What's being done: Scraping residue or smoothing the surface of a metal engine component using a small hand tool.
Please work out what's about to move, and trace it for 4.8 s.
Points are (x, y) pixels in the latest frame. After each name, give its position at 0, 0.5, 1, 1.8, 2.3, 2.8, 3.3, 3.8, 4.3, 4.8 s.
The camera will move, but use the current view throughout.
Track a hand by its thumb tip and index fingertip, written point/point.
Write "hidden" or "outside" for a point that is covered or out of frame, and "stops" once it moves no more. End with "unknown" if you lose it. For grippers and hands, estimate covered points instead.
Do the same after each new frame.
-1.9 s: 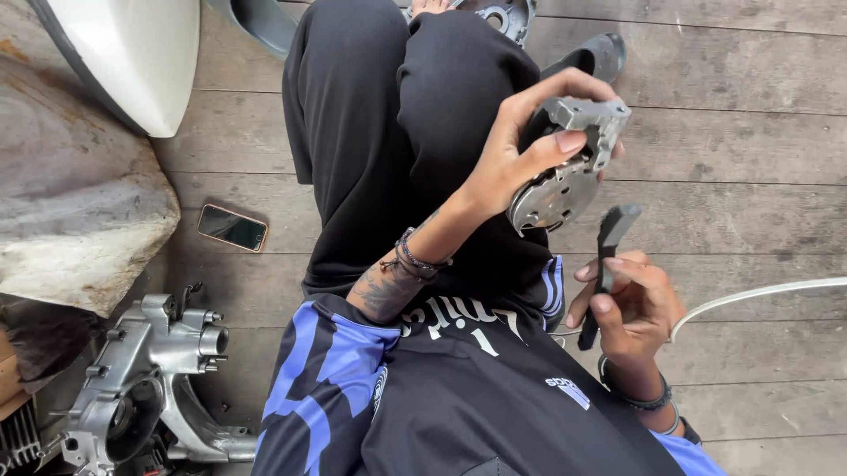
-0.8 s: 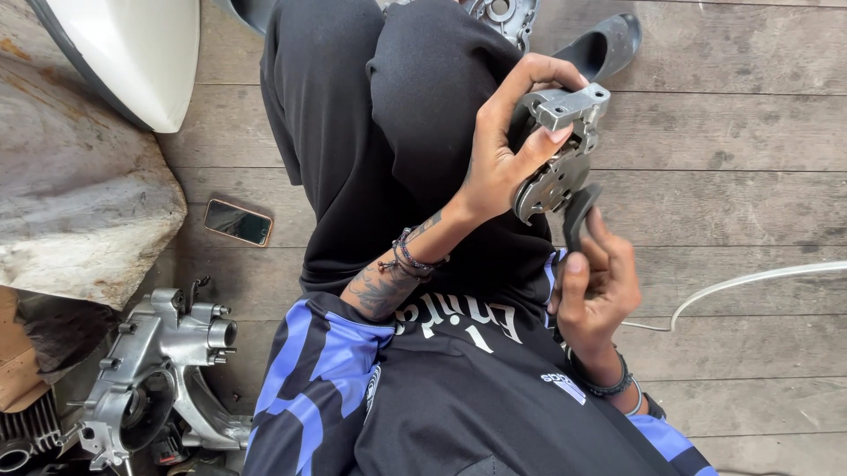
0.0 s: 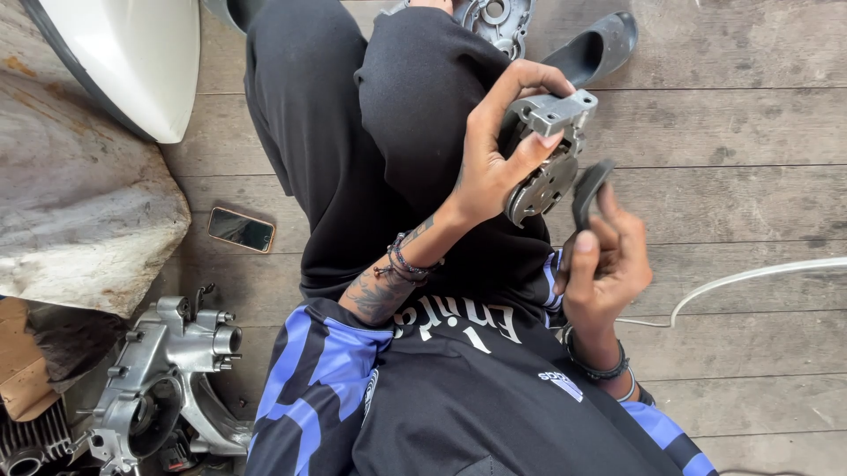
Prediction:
gray metal engine component with mounting tab: (549, 159) (549, 147) (551, 146) (552, 142) (554, 141) (558, 143) (547, 125) (616, 151) (530, 148) (540, 168)
small black hand brush: (581, 222) (560, 230) (566, 231) (546, 249) (545, 241) (554, 239) (596, 219) (694, 245) (655, 191) (587, 199)
left hand: (556, 123)/(569, 95) (556, 129)/(565, 87) (567, 134)/(572, 97) (572, 126)/(576, 92) (576, 124)/(581, 89) (585, 134)/(590, 91) (573, 118)/(560, 58) (570, 185)/(587, 72) (568, 226)/(576, 132) (578, 233)/(591, 130)
right hand: (585, 233)/(596, 196) (573, 237)/(579, 200) (576, 239)/(583, 202) (551, 259)/(555, 227) (548, 255)/(557, 223) (559, 256)/(573, 225) (549, 223)/(599, 185) (658, 187)/(659, 193) (670, 200)/(643, 155) (585, 204)/(582, 198)

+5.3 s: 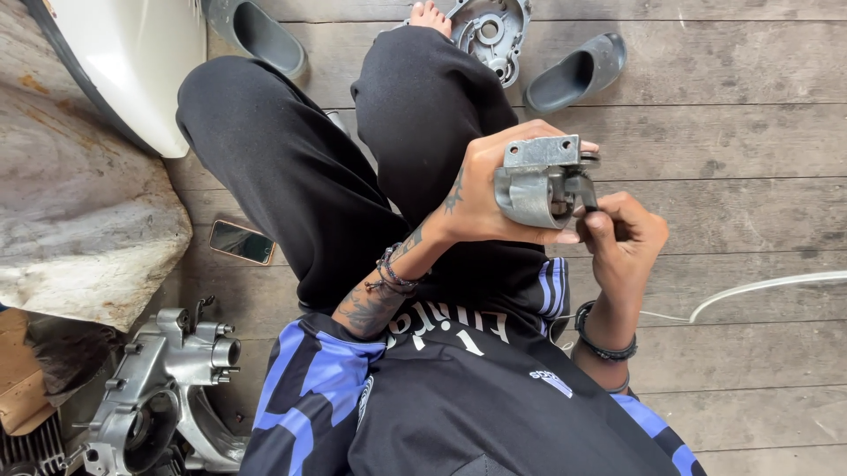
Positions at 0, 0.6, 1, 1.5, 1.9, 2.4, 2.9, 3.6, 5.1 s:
small black hand brush: (589, 208) (595, 200) (602, 199) (595, 195) (589, 196) (597, 212) (596, 214) (596, 213) (596, 242)
left hand: (582, 240)/(581, 157) (587, 231)/(577, 152) (584, 235)/(581, 149) (583, 232)/(583, 145) (589, 233)/(584, 150) (570, 250)/(576, 172) (571, 252)/(571, 181) (578, 254)/(567, 187) (553, 262)/(577, 181)
right hand: (588, 212)/(579, 218) (594, 205)/(582, 210) (600, 208)/(582, 212) (600, 205)/(578, 210) (594, 209)/(579, 217) (606, 218)/(581, 227) (604, 219)/(597, 221) (603, 220)/(598, 225) (604, 245)/(595, 243)

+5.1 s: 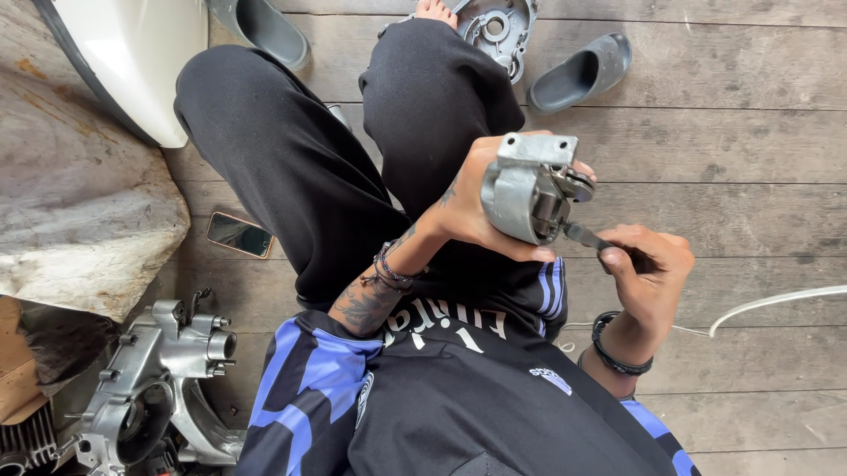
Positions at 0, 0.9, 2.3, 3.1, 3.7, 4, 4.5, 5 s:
gray metal engine component with mounting tab: (532, 190) (538, 197) (518, 165) (539, 180) (537, 190) (539, 188) (545, 186) (556, 191)
small black hand brush: (598, 243) (602, 238) (549, 245) (530, 275) (543, 271) (549, 256) (545, 250) (560, 324)
left hand: (557, 262)/(583, 181) (568, 266)/(591, 178) (486, 185)/(555, 131) (506, 150)/(554, 120) (501, 160)/(561, 161) (502, 154)/(543, 165) (510, 149)/(548, 179) (520, 152)/(559, 148)
right hand: (606, 246)/(596, 244) (613, 241)/(610, 236) (545, 267)/(524, 276) (539, 285)/(513, 308) (547, 277)/(516, 294) (550, 264)/(530, 267) (542, 263)/(515, 267) (523, 348)/(513, 339)

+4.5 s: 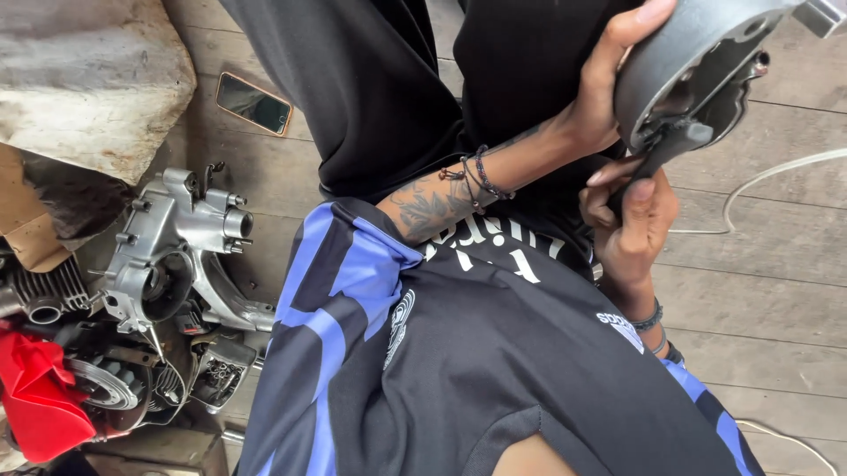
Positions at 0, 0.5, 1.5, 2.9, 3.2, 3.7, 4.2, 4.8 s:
gray metal engine component with mounting tab: (695, 69) (705, 78) (708, 72) (707, 63) (721, 42) (705, 53) (706, 50) (713, 45)
small black hand brush: (651, 164) (648, 261) (585, 327) (629, 191) (672, 143) (632, 164) (634, 160) (645, 153)
left hand: outside/(703, 57) (668, 8)/(738, 5) (672, 6)/(752, 29) (686, 13)/(765, 11) (705, 7)/outside (689, 4)/outside (690, 5)/(753, 4) outside
right hand: (646, 182)/(598, 180) (593, 282)/(577, 268) (726, 471)/(648, 446) (640, 202)/(659, 174) (664, 179)/(694, 139) (633, 185)/(656, 152) (638, 181)/(662, 150) (648, 174)/(672, 140)

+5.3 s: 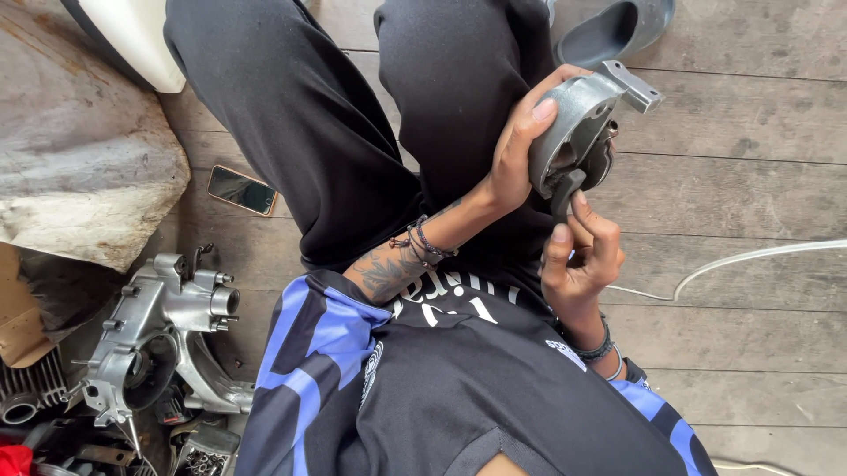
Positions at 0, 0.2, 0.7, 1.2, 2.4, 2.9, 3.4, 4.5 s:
gray metal engine component with mounting tab: (578, 132) (579, 139) (577, 137) (581, 141) (579, 136) (583, 132) (585, 134) (593, 141)
small black hand brush: (561, 209) (557, 216) (556, 216) (556, 214) (555, 222) (571, 210) (568, 202) (585, 192)
left hand: (556, 103)/(602, 100) (557, 111)/(602, 99) (558, 108)/(601, 104) (561, 111)/(606, 105) (557, 110)/(608, 104) (559, 111)/(605, 99) (564, 119)/(607, 105) (576, 126)/(611, 111)
right hand: (563, 229)/(580, 201) (560, 233)/(575, 208) (566, 230)/(572, 206) (562, 231)/(572, 205) (560, 236)/(573, 214) (573, 230)/(586, 204) (574, 224)/(591, 194) (589, 214)/(600, 184)

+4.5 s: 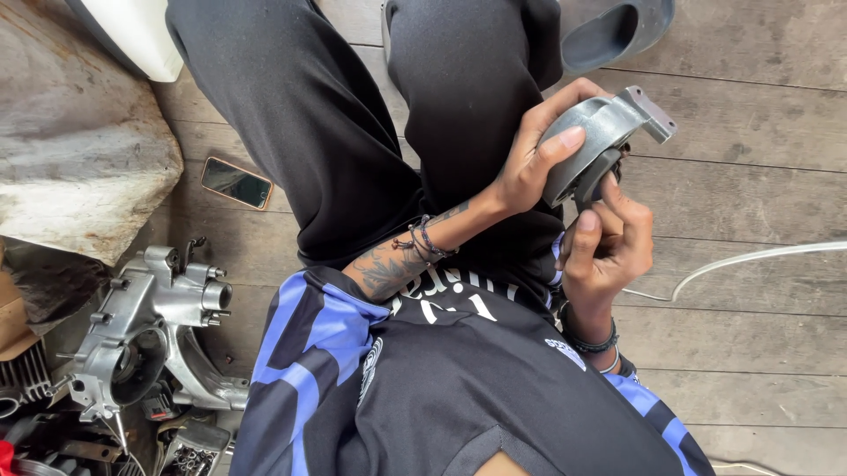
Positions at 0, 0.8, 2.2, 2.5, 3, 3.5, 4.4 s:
gray metal engine component with mounting tab: (596, 143) (589, 143) (572, 162) (495, 150) (429, 138) (412, 117) (428, 117)
small black hand brush: (585, 193) (563, 223) (577, 235) (534, 263) (465, 200) (451, 190) (455, 179)
left hand: (580, 127)/(613, 114) (571, 127)/(617, 112) (555, 143)/(605, 115) (460, 125)/(540, 126) (391, 120)/(414, 128) (378, 116)/(427, 98) (394, 105)/(438, 101)
right hand: (588, 216)/(599, 186) (559, 239)/(580, 215) (576, 251)/(593, 256) (535, 251)/(549, 270) (465, 213)/(485, 186) (448, 204)/(465, 177) (462, 187)/(462, 159)

